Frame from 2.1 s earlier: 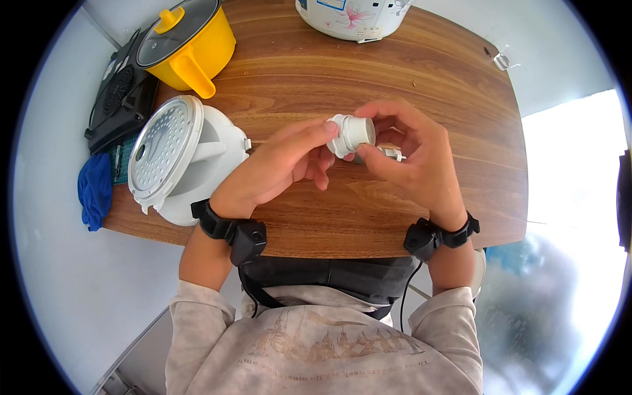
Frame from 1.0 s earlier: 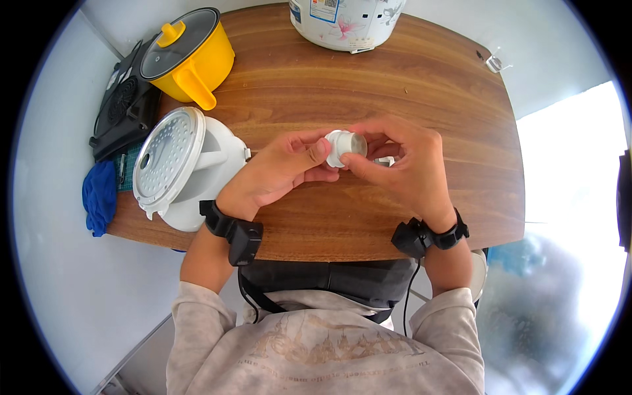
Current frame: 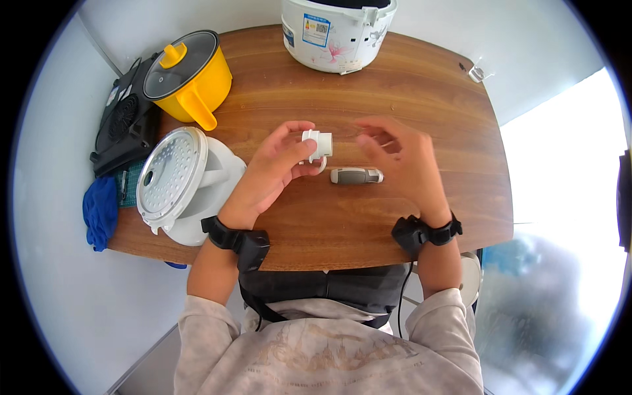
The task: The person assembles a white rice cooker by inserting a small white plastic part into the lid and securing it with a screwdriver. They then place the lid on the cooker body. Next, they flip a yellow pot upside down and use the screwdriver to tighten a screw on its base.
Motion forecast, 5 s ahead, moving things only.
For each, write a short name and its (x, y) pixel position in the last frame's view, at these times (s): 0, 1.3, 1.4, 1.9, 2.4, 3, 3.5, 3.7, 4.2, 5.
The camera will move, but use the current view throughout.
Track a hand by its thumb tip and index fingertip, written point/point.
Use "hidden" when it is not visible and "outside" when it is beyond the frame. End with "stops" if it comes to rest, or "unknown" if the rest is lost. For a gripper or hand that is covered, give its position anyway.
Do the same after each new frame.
small white plastic steam valve: (317, 145) (324, 158) (318, 167) (304, 188) (299, 198) (303, 210) (302, 211) (308, 211) (308, 196) (308, 202)
left hand: (310, 141)/(315, 129) (318, 175)/(312, 136) (316, 185)/(308, 145) (299, 205)/(298, 166) (292, 198)/(307, 167) (281, 199)/(313, 177) (282, 191)/(309, 179) (284, 188)/(312, 179) (287, 194)/(312, 178) (291, 214)/(303, 179)
right hand: (362, 139)/(361, 124) (340, 180)/(340, 137) (327, 191)/(329, 149) (309, 216)/(321, 168) (313, 212)/(311, 177) (322, 211)/(309, 183) (324, 211)/(307, 191) (323, 213)/(312, 193) (324, 194)/(323, 180) (324, 212)/(325, 185)

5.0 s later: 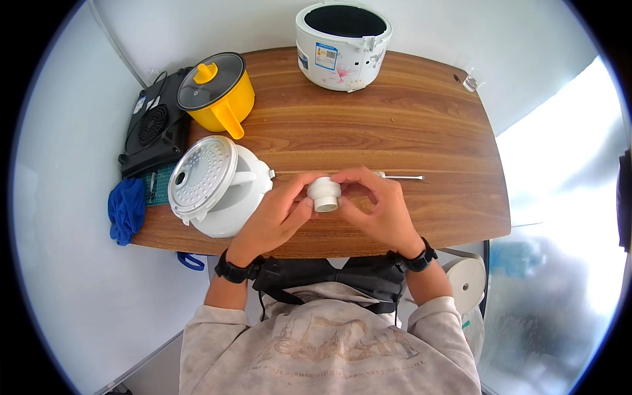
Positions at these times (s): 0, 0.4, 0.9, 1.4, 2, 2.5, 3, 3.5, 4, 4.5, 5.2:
small white plastic steam valve: (324, 194) (324, 199) (324, 193) (321, 189) (334, 167) (355, 22) (349, 39) (348, 39) hidden hidden hidden
left hand: (310, 204)/(320, 177) (312, 215)/(323, 175) (312, 209)/(320, 171) (309, 205)/(317, 170) (315, 195)/(325, 158) (268, 195)/(275, 181) (261, 199)/(267, 190) (260, 203)/(265, 194) (231, 183)/(236, 178) (180, 135)/(179, 132) (181, 186)/(177, 185)
right hand: (337, 201)/(337, 180) (337, 200)/(335, 179) (334, 202)/(330, 174) (341, 194)/(329, 169) (333, 180)/(340, 151) (350, 25)/(359, 14) (350, 46)/(361, 42) (353, 46)/(356, 44) (373, 38)/(373, 31) (405, 166)/(404, 156) (320, 187)/(324, 179)

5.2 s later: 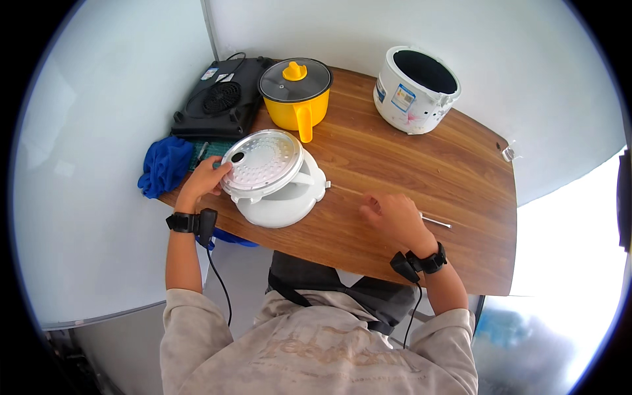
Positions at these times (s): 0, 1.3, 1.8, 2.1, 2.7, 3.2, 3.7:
round dimpled metal inner lid: (261, 163) (384, 211) (387, 206) (384, 211) stops
gray-handled screwdriver: (424, 217) (478, 230) (486, 241) (485, 242) (452, 226) (442, 226) (443, 226)
left hand: (230, 165)/(224, 162) (358, 199)/(347, 169) (364, 202)/(352, 174) (359, 213)/(347, 182) (359, 235)/(363, 230) stops
right hand: (367, 209)/(370, 203) (463, 234)/(472, 219) (456, 243)/(470, 225) (435, 243)/(451, 224) (401, 235)/(410, 208) stops

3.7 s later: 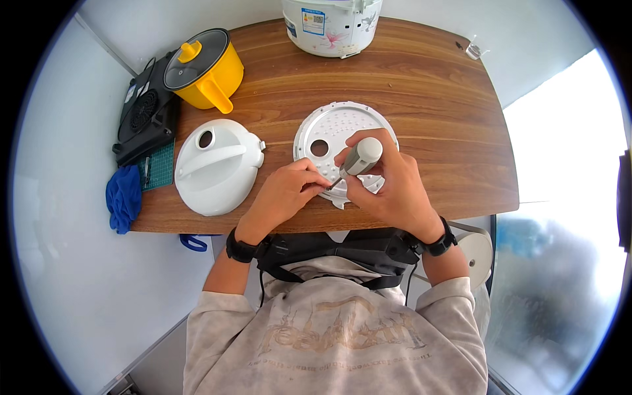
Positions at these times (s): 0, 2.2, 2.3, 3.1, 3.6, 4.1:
round dimpled metal inner lid: (345, 150) (353, 125) (354, 125) (351, 132) stops
left hand: (320, 190)/(323, 185) (324, 187)/(320, 180) (325, 187)/(322, 180) (312, 181)/(318, 167) (317, 178)/(321, 163) (329, 189)/(327, 170)
right hand: (351, 179)/(351, 143) (328, 189)/(307, 183) (327, 201)/(300, 211) (323, 210)/(306, 219) (322, 204)/(305, 217) (324, 200)/(304, 190)

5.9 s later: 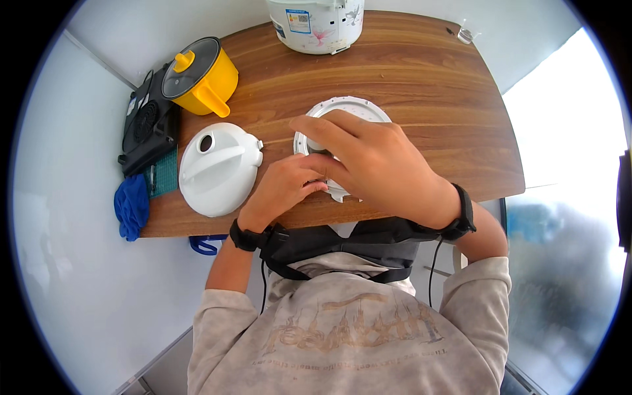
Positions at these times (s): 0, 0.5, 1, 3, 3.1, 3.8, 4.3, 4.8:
gray-handled screwdriver: (318, 148) (323, 161) (324, 162) (317, 170) (317, 170) (318, 170) hidden hidden
right hand: (311, 166)/(296, 128) (334, 172)/(304, 122) (333, 176)/(305, 134) (335, 183)/(312, 160) (339, 181)/(310, 160) (319, 188)/(312, 162) (305, 162)/(323, 152) (310, 167)/(333, 154)

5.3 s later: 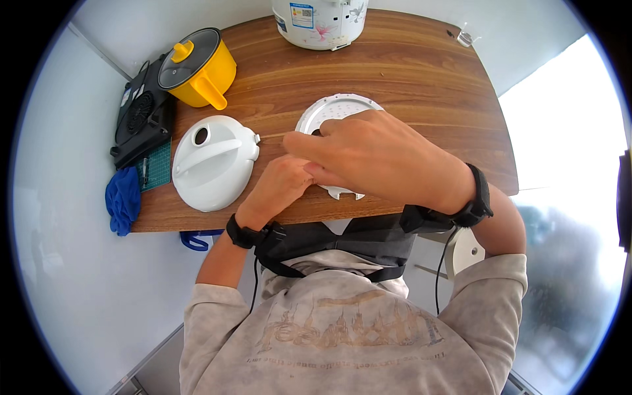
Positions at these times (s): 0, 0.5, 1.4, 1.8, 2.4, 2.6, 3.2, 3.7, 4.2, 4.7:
gray-handled screwdriver: hidden (323, 148) (329, 153) (334, 154) (342, 155) (348, 147) (338, 157) (337, 163) (326, 167) (325, 168)
right hand: (313, 172)/(309, 148) (324, 156)/(330, 136) (317, 161)/(332, 142) (311, 198)/(287, 196) (332, 170)/(327, 144) (344, 162)/(333, 131) (338, 169)/(325, 143) (319, 170)/(333, 145) (330, 163)/(329, 151) (321, 179)/(312, 160)

